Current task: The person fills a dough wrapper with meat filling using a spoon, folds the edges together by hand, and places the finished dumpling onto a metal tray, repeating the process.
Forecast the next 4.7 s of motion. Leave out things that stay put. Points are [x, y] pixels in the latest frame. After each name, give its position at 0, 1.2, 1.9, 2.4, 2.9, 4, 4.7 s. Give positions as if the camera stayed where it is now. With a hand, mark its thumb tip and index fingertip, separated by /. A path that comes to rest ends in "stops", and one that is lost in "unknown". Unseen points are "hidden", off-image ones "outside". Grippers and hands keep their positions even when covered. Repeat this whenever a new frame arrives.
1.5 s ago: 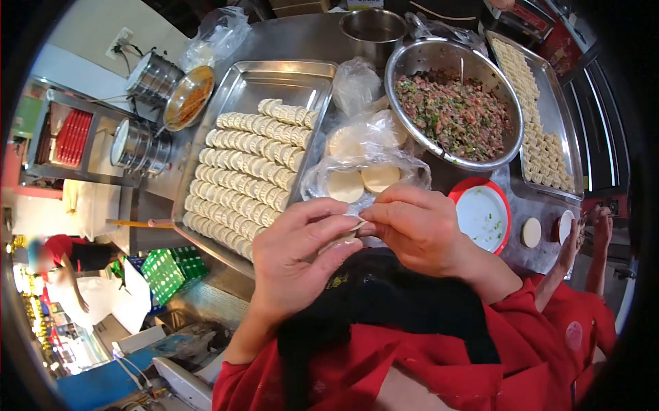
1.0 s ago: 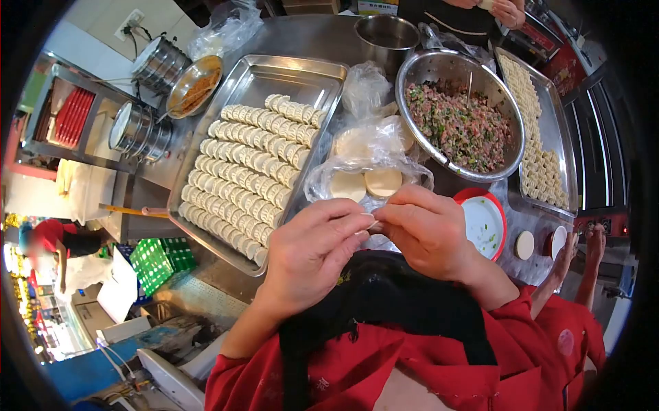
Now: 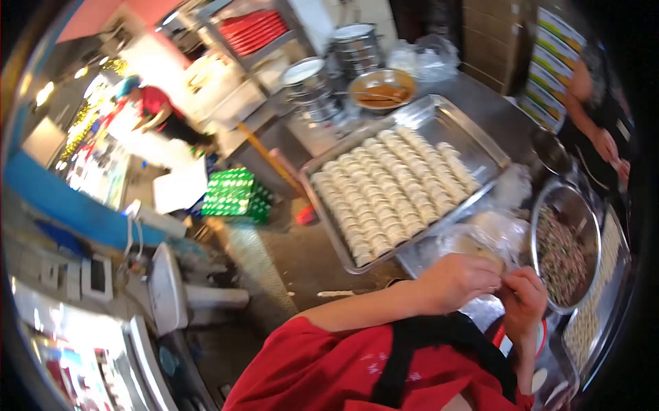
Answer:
pleated dumpling: hidden [490, 281] [499, 274] [496, 269] hidden [484, 282] [477, 253]
left hand: [490, 291]/[496, 282] [480, 288]/[481, 278] [486, 289]/[488, 279] [481, 284]/[486, 275] [477, 271]/[493, 263] [471, 297]/[492, 255] [472, 266]/[490, 249]
right hand: [502, 286]/[506, 278] [498, 285]/[498, 275] [506, 282]/[506, 272] [501, 279]/[502, 271] [491, 279]/[498, 263] [482, 286]/[492, 273] [487, 267]/[493, 261]

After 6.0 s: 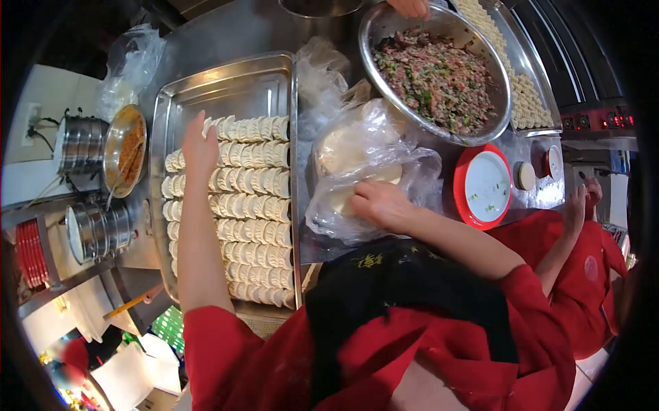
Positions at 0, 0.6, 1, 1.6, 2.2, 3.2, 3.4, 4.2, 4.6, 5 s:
stack of round dough wrappers: [386, 175] [386, 175] [386, 175] [386, 175] [372, 191] [400, 208] [417, 202] [392, 199] [393, 190] [423, 200]
clear plastic wrapper bag: [371, 190] [379, 199] [380, 202] [378, 217] [401, 237] [407, 230] [452, 246] stops
left hand: [212, 127]/[205, 113] [342, 215]/[340, 193] [350, 240]/[345, 234] [336, 252]/[338, 249] [376, 216]/[380, 212] [357, 200]/[356, 184] [368, 209]/[374, 193] [382, 231]/[376, 221] [376, 213]/[374, 203] [425, 222]/[414, 214]
right hand: [364, 211]/[363, 205] [354, 209]/[349, 201] [353, 214]/[348, 203] [342, 209]/[335, 196] [372, 204]/[365, 201] [417, 207]/[408, 196] [434, 202]/[425, 192] [404, 220]/[403, 218] [402, 198]/[404, 198] [431, 202]/[427, 208]

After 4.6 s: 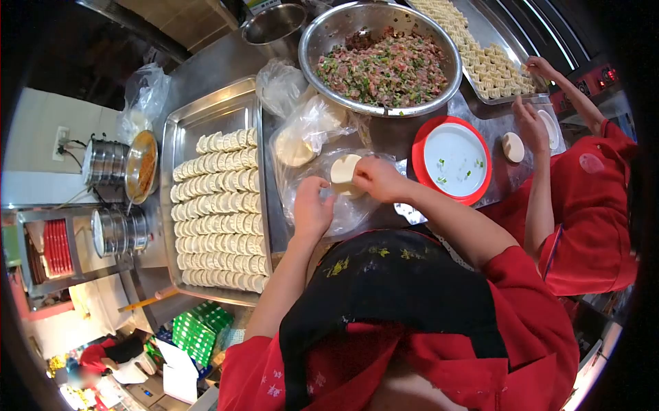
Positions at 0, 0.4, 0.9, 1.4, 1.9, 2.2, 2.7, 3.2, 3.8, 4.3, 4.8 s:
round dough wrapper: hidden [357, 175] [364, 191] [365, 184] [377, 203] [371, 195] [349, 150] [356, 141] [348, 132] [351, 103] [348, 144]
metal spoon: hidden [387, 108] [387, 108] [387, 108] [387, 108] [387, 108] [388, 95] [354, 75] [378, 82] [363, 107] [381, 149]
left hand: [332, 196]/[325, 185] [361, 191]/[352, 186] [369, 203]/[366, 199] [344, 187]/[352, 190] [347, 174]/[356, 167] [367, 192]/[373, 182] [344, 146]/[352, 136] [344, 126]/[364, 132] [328, 119]/[351, 118] [321, 92]/[355, 82] [319, 132]/[352, 122]
right hand: [356, 180]/[359, 180] [354, 168]/[357, 175] [363, 192]/[364, 198] [385, 173]/[381, 178] [386, 175]/[385, 183] [365, 157]/[367, 145] [407, 88]/[406, 88] [372, 80]/[371, 76] [393, 77]/[396, 81] [397, 132]/[387, 113] [403, 179]/[394, 154]

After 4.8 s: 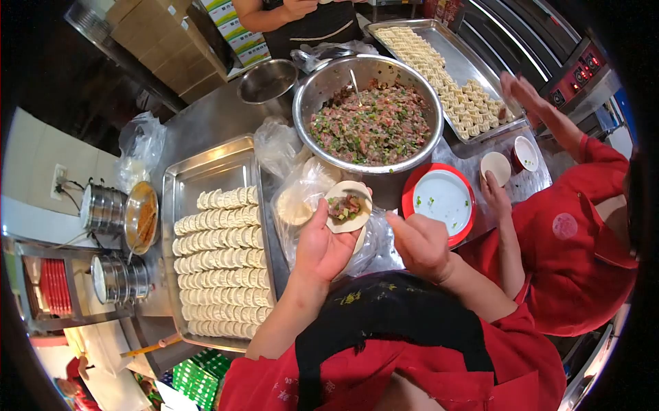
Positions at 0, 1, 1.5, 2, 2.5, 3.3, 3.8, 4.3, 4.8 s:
round dough wrapper: [347, 207] [371, 227] [375, 230] [366, 225] [360, 236] [342, 242] [321, 215] [322, 225] [338, 282]
metal spoon: [377, 211] [392, 225] [451, 215] [438, 213] [382, 215] [383, 166] [381, 159] hidden hidden
left hand: [320, 197]/[349, 186] [347, 213]/[374, 209] [353, 215]/[378, 212] [344, 211]/[370, 205] [334, 218]/[362, 210] [300, 215]/[344, 213] [277, 211]/[314, 191] [283, 221]/[312, 199] [356, 284]/[346, 252]
right hand: [397, 235]/[389, 217] [420, 239]/[411, 233] [456, 235]/[456, 229] [451, 237]/[451, 229] [413, 230]/[408, 222] [402, 170]/[398, 167] [387, 157]/[394, 155] [350, 251]/[347, 245] [348, 274]/[348, 267]

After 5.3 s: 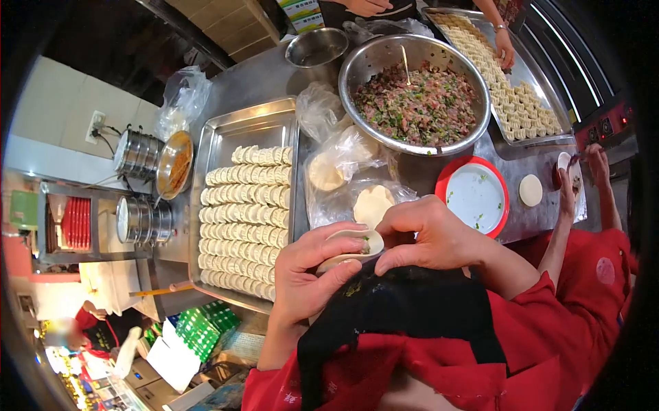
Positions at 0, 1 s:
round dough wrapper: [352, 249] [361, 234]
left hand: [357, 267]/[359, 244] [354, 246]/[355, 230]
right hand: [380, 265]/[384, 240] [371, 242]/[374, 229]

